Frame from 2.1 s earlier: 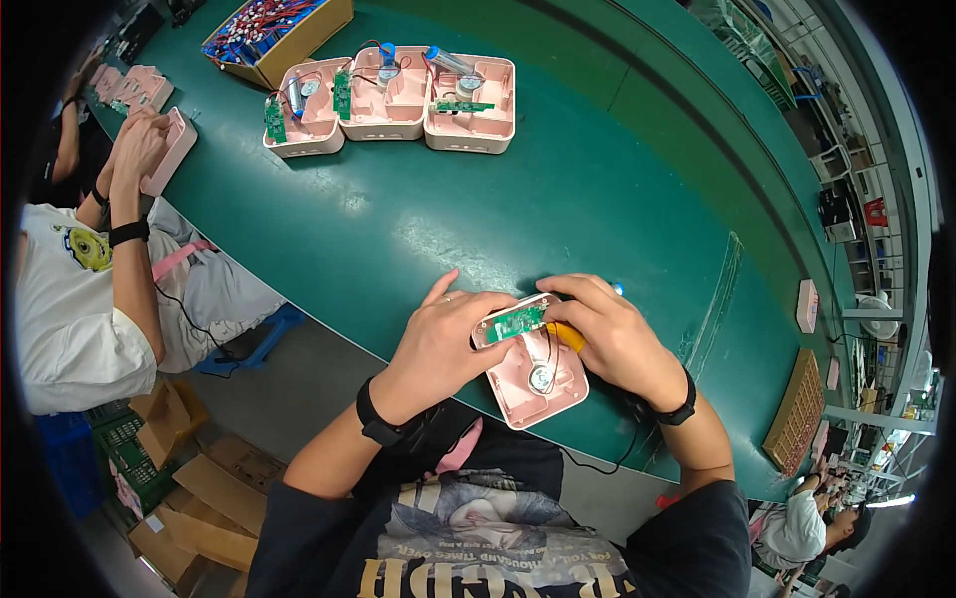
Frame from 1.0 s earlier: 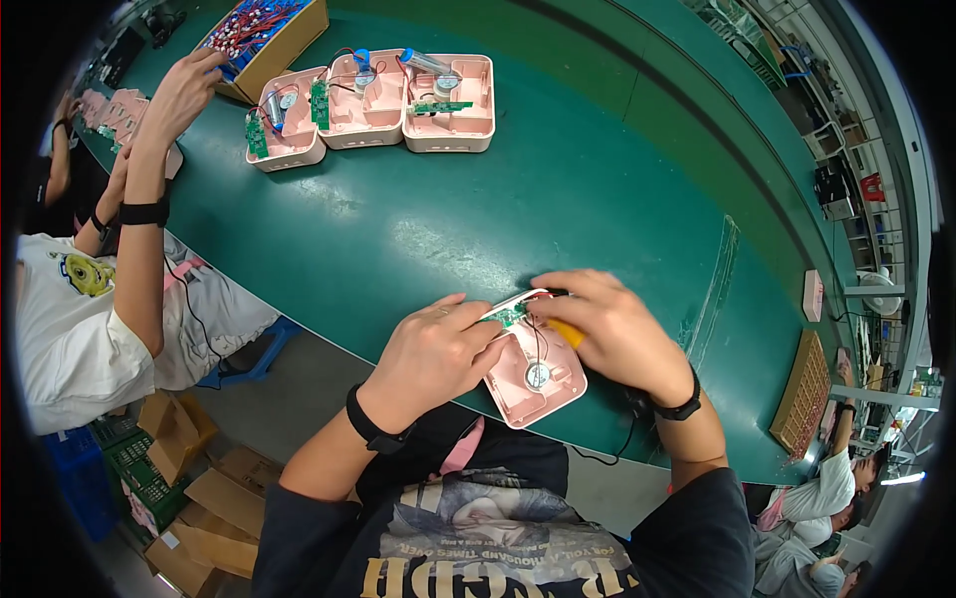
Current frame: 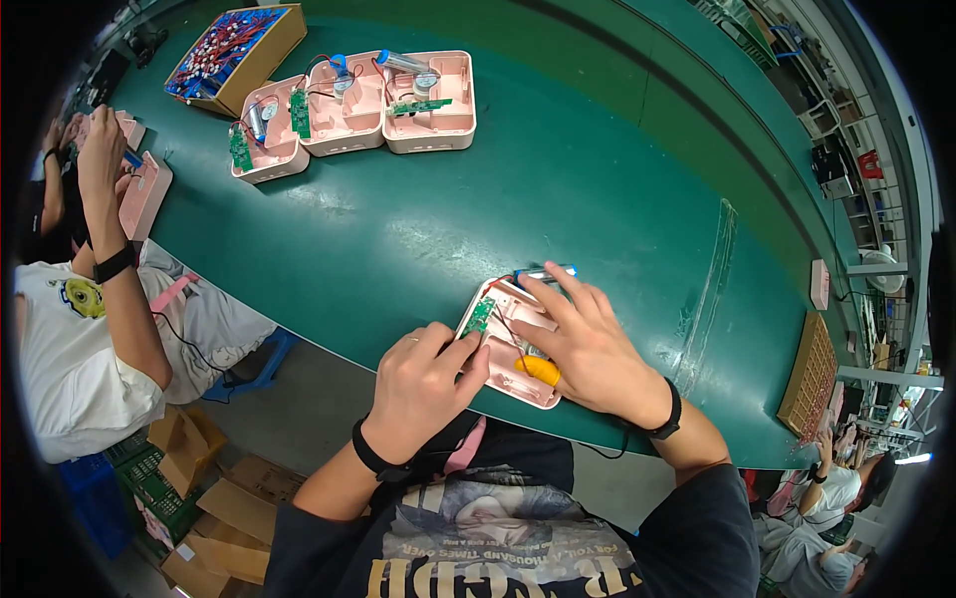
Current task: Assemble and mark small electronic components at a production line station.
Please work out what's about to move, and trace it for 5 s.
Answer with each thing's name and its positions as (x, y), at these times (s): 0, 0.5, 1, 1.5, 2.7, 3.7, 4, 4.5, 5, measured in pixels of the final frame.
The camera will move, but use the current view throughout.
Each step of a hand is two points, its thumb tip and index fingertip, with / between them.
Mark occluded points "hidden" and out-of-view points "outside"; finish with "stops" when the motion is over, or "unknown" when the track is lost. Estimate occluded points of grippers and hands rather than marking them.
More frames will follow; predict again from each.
pink plastic housing: (514, 342) (518, 344) (515, 344) (518, 345) (506, 350) (441, 355) (434, 346) (446, 348) (437, 349)
green circuit board: (475, 320) (473, 319) (469, 315) (474, 317) (468, 322) (412, 326) (407, 318) (391, 351) (391, 351)
blue cylindrical battery: (545, 274) (545, 274) (545, 274) (545, 274) (536, 330) hidden hidden (456, 320) (450, 317)
left hand: (479, 350)/(473, 340) (474, 349)/(470, 339) (461, 343)/(457, 337) (469, 345)/(466, 336) (472, 349)/(464, 341) (425, 354)/(417, 347) (420, 348)/(410, 339) (410, 312)/(417, 295) (423, 291)/(415, 284)
right hand: (532, 357)/(522, 326) (549, 344)/(530, 319) (554, 354)/(533, 327) (568, 345)/(560, 341) (537, 335)/(522, 307) (441, 327)/(439, 305) (439, 317)/(437, 294) (481, 322)/(473, 295) (479, 321)/(471, 295)

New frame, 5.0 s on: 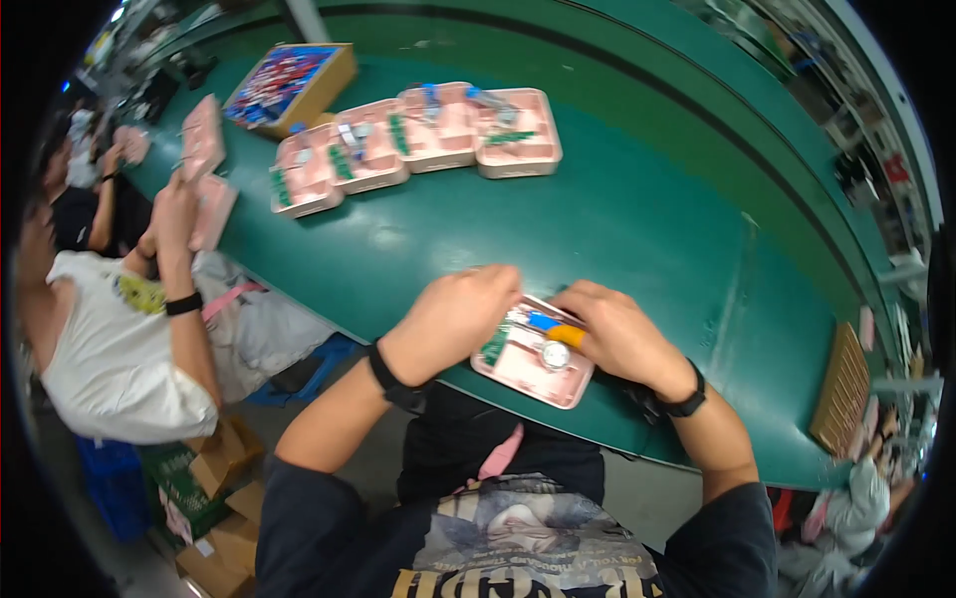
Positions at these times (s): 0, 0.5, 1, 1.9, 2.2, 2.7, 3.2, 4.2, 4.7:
pink plastic housing: (535, 350) (528, 371) (541, 364) (734, 162) (722, 156) (729, 185) stops
pink plastic housing: (517, 132) (517, 132) (517, 132) (547, 283) (528, 298) (517, 315) (519, 315) (547, 346) (548, 357)
green circuit board: (511, 136) (511, 136) (511, 136) (530, 290) (504, 303) (495, 304) (510, 288) (557, 296) (538, 325)
blue cylindrical battery: (547, 323) (546, 331) (565, 339) (746, 170) (735, 162) (741, 190) stops
blue cylindrical battery: (488, 100) (488, 100) (488, 100) (555, 236) (549, 251) (577, 268) (572, 270) (562, 255) (562, 255)
left hand: (514, 303)/(507, 297) (539, 318)/(528, 301) (532, 257)/(518, 230) (491, 320)/(494, 299) (500, 349)/(474, 291) (488, 346)/(476, 284) (496, 299)/(494, 293) (512, 340)/(522, 292) (525, 348)/(523, 312)
right hand: (561, 331)/(555, 308) (582, 335)/(568, 311) (609, 347)/(603, 334) (746, 176)/(740, 192) (717, 178)/(713, 169) (556, 288)/(550, 266) (576, 288)/(565, 262) (583, 309)/(583, 296) (567, 332)/(563, 316)

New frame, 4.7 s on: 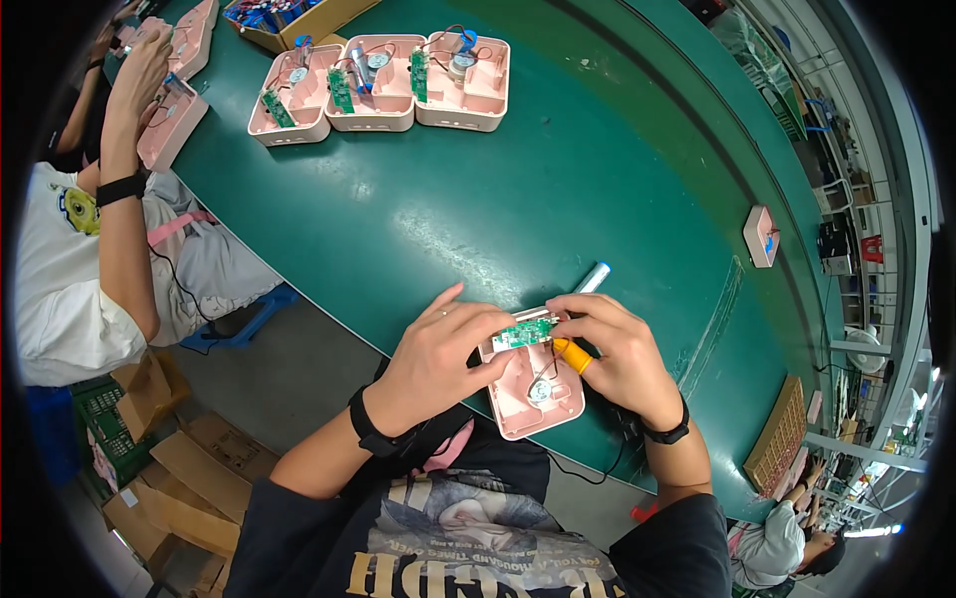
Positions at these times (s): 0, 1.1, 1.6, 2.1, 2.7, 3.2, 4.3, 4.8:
pink plastic housing: (533, 375) (539, 367) (549, 343) (538, 338) (435, 327) (408, 312) (432, 308) (676, 156)
pink plastic housing: (463, 81) (463, 81) (463, 81) (463, 81) (463, 81) (463, 81) (463, 81) (454, 131)
green circuit board: (524, 333) (506, 327) (491, 315) (488, 314) (430, 302) (432, 300) (423, 311) hidden
green circuit board: (418, 75) (418, 75) (418, 75) (418, 75) (418, 75) (418, 75) (418, 75) (407, 118)
blue cylindrical battery: (592, 280) (592, 280) (592, 280) (592, 280) (483, 263) (451, 302) (462, 291) (694, 161)
blue cylindrical battery: (468, 43) (468, 43) (468, 43) (468, 43) (468, 43) (468, 43) (468, 43) (464, 90)
left hand: (505, 356)/(511, 316) (498, 347)/(499, 332) (486, 345)/(482, 335) (480, 342)/(481, 329) (420, 333)/(419, 322) (417, 329)/(417, 316) (411, 202)/(410, 174) (440, 204)/(424, 170)
right hand: (556, 348)/(556, 330) (558, 339)/(546, 317) (569, 346)/(561, 317) (532, 366)/(530, 336) (523, 287)/(503, 256) (484, 336)/(478, 307) (471, 378)/(498, 324) (656, 176)/(693, 176)

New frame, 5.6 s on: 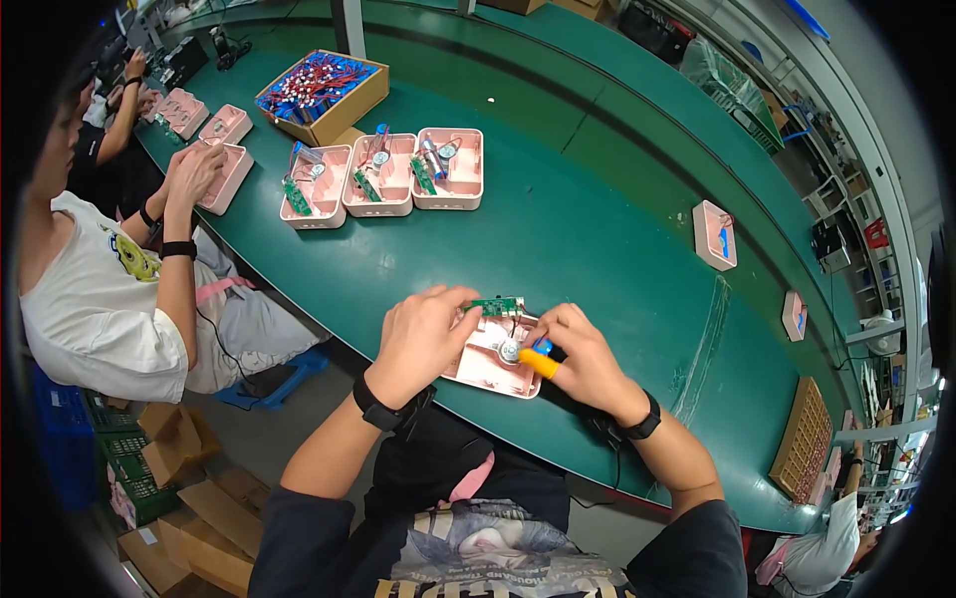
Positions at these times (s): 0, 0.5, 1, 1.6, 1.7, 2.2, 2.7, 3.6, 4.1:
pink plastic housing: (494, 353) (497, 353) (490, 355) (503, 360) (506, 360) (517, 380) (523, 378) (512, 358) (510, 362)
green circuit board: (494, 306) (489, 323) (488, 327) (519, 335) (526, 329) (499, 348) (498, 344) (482, 341) (482, 342)
blue cylindrical battery: (542, 347) (565, 311) (550, 308) (526, 302) stops
left hand: (473, 317)/(466, 301) (470, 322)/(466, 327) (471, 359)/(459, 328) (473, 373)/(464, 321) (474, 371)/(467, 320) (490, 370)/(498, 335) (491, 369)/(496, 355) (482, 367)/(479, 359) (483, 366)/(479, 359)
right hand: (528, 361)/(529, 335) (559, 322)/(547, 298) (522, 351)/(516, 332) (553, 346)/(551, 334) (556, 343)/(556, 331) (534, 357)/(528, 345) (533, 351)/(525, 339) (533, 378)/(527, 354) (529, 377)/(523, 353)

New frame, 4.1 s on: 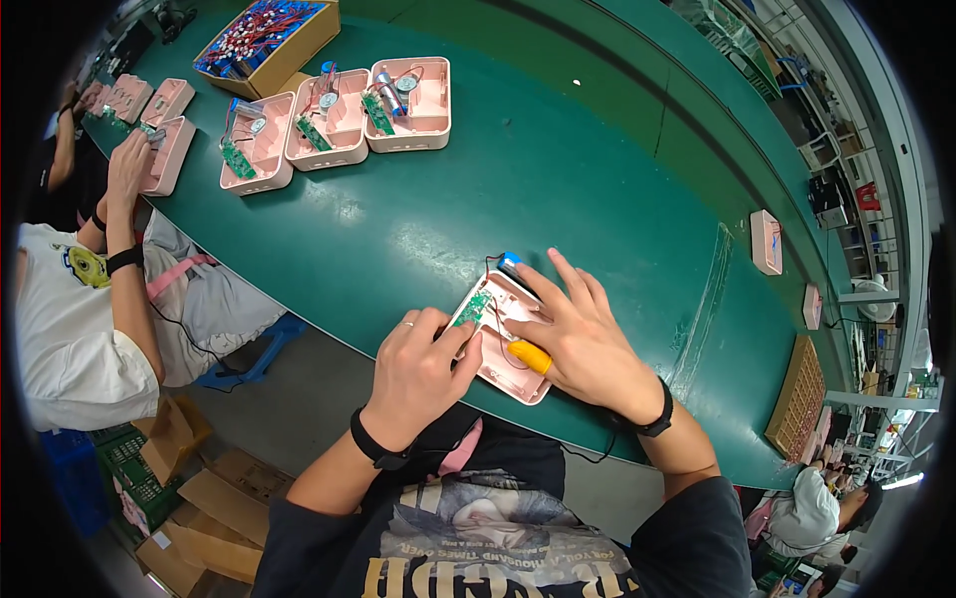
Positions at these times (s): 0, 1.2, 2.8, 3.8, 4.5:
pink plastic housing: (505, 338) (495, 324) (386, 310) (422, 318) (657, 154)
pink plastic housing: (408, 103) (408, 103) (408, 103) (408, 103) (435, 134)
green circuit board: (471, 311) (472, 310) (420, 301) (394, 307) hidden
green circuit board: (376, 114) (376, 114) (376, 114) (376, 114) (414, 150)
blue cylindrical battery: (518, 271) (515, 302) hidden (471, 308) (669, 163)
blue cylindrical battery: (390, 93) (390, 93) (390, 93) (390, 93) (416, 129)
left hand: (473, 336)/(468, 330) (470, 335)/(468, 324) (417, 325)/(411, 316) (372, 313)/(368, 290) (421, 201)/(415, 163)
right hand: (526, 346)/(518, 319) (531, 315)/(511, 286) (462, 305)/(451, 287) (490, 380)/(497, 334) (660, 191)/(657, 180)

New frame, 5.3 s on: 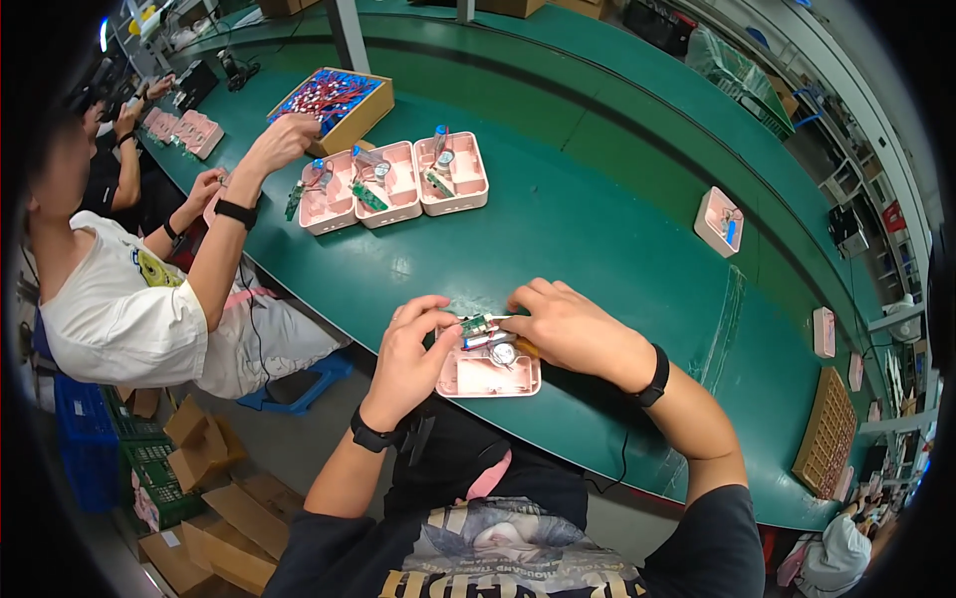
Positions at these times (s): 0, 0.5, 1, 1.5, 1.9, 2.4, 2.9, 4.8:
pink plastic housing: (488, 357) (485, 355) (485, 357) (481, 361) (515, 371) (518, 383) (523, 379) (521, 360)
green circuit board: (474, 324) (470, 326) (481, 337) (485, 334) (517, 330) (499, 347) (501, 338) (493, 332)
blue cylindrical battery: (487, 339) (551, 335) hidden hidden hidden hidden hidden hidden
left hand: (454, 328)/(451, 319) (456, 327)/(455, 323) (465, 337)/(467, 341) (457, 375)/(437, 338) (486, 374)/(483, 329) (500, 371)/(501, 346) (500, 368)/(500, 357) (489, 364)/(484, 357)
right hand: (523, 345)/(506, 328) (579, 326)/(573, 318) (546, 341)/(536, 327) (532, 349)/(523, 331) (559, 340)/(555, 325) (546, 361)/(534, 347) (545, 353)/(531, 344) (547, 387)/(541, 358)

